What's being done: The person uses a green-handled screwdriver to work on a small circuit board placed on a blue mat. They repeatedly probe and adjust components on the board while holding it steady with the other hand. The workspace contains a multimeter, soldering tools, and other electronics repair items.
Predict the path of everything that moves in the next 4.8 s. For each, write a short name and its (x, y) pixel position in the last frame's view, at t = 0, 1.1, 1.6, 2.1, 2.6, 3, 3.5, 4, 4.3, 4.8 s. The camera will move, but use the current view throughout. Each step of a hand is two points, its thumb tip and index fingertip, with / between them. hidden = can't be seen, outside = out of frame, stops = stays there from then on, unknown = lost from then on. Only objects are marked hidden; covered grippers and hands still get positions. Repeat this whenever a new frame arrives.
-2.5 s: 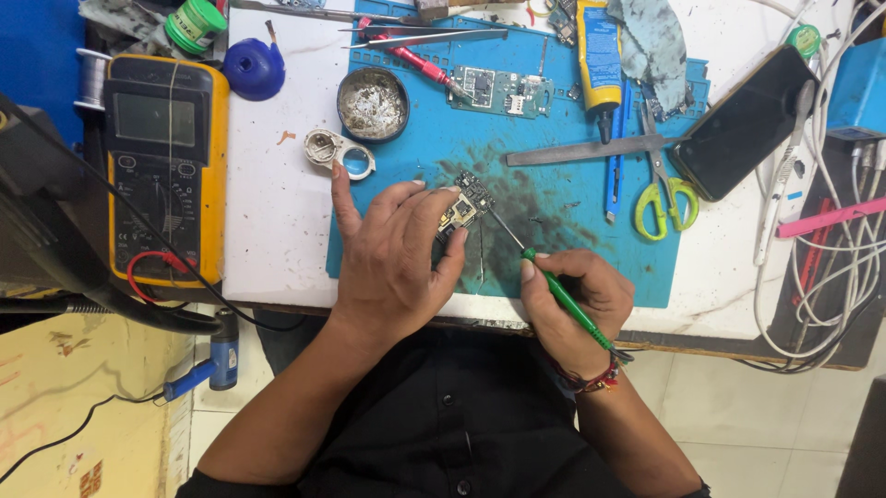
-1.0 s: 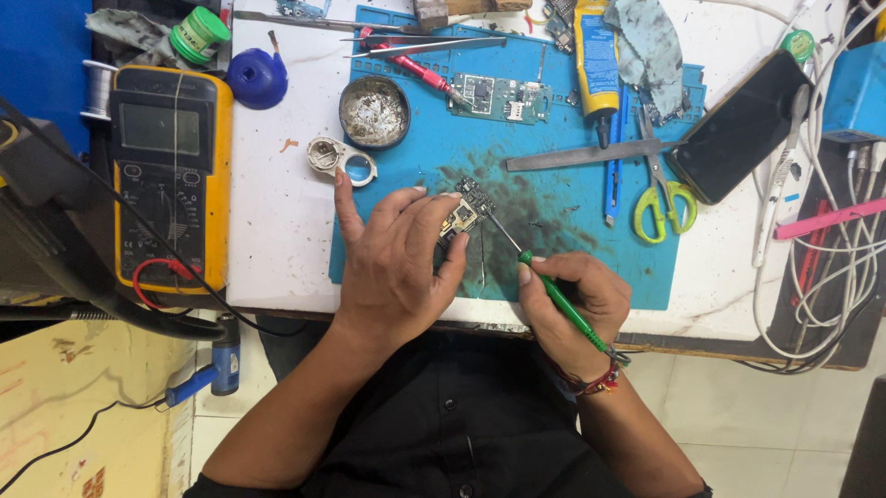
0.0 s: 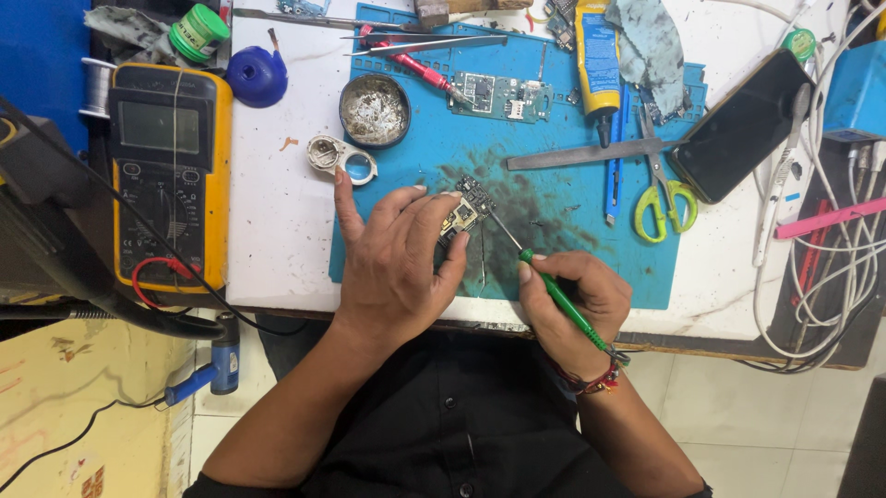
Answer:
green-handled screwdriver-like tool: (548, 282) (563, 295) (556, 297) (553, 294) stops
left hand: (463, 237)/(452, 197) (442, 228)/(460, 199) (443, 220)/(427, 206) (459, 239)/(464, 217) stops
right hand: (528, 265)/(538, 261) (542, 273)/(557, 266) (535, 278)/(547, 275) stops

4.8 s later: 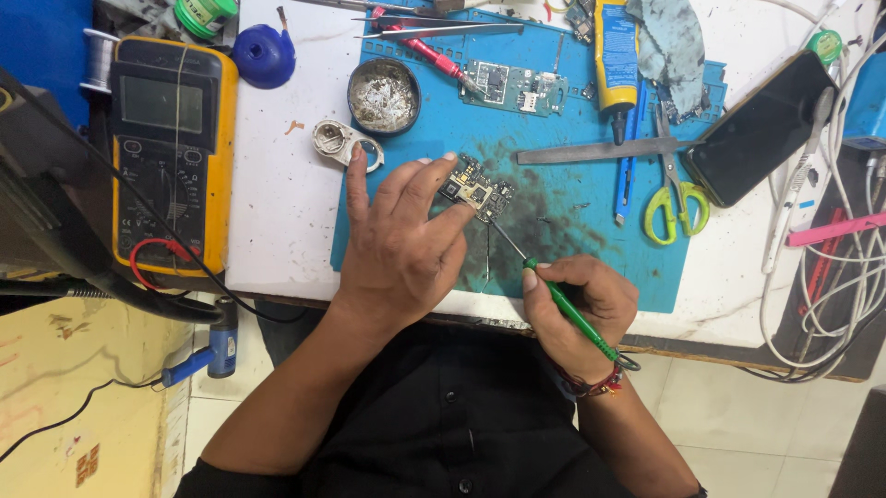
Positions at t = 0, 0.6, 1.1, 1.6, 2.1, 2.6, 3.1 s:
green-handled screwdriver-like tool: (552, 290) (552, 291) (577, 284) (607, 259) (591, 266) (614, 276) (603, 277)
small dark circuit board: (476, 190) (476, 190) (474, 195) (471, 193) (475, 195) (486, 198) (491, 203)
left hand: (459, 232)/(467, 209) (458, 233)/(466, 210) (457, 228)/(457, 205) (456, 228)/(454, 201) (447, 224)/(450, 198) (498, 231)/(469, 156) (472, 236)/(467, 171)
right hand: (534, 271)/(544, 270) (535, 271)/(544, 272) (563, 266)/(574, 258) (592, 223)/(601, 217) (580, 232)/(585, 229) (601, 256)/(612, 250) (588, 262)/(602, 255)

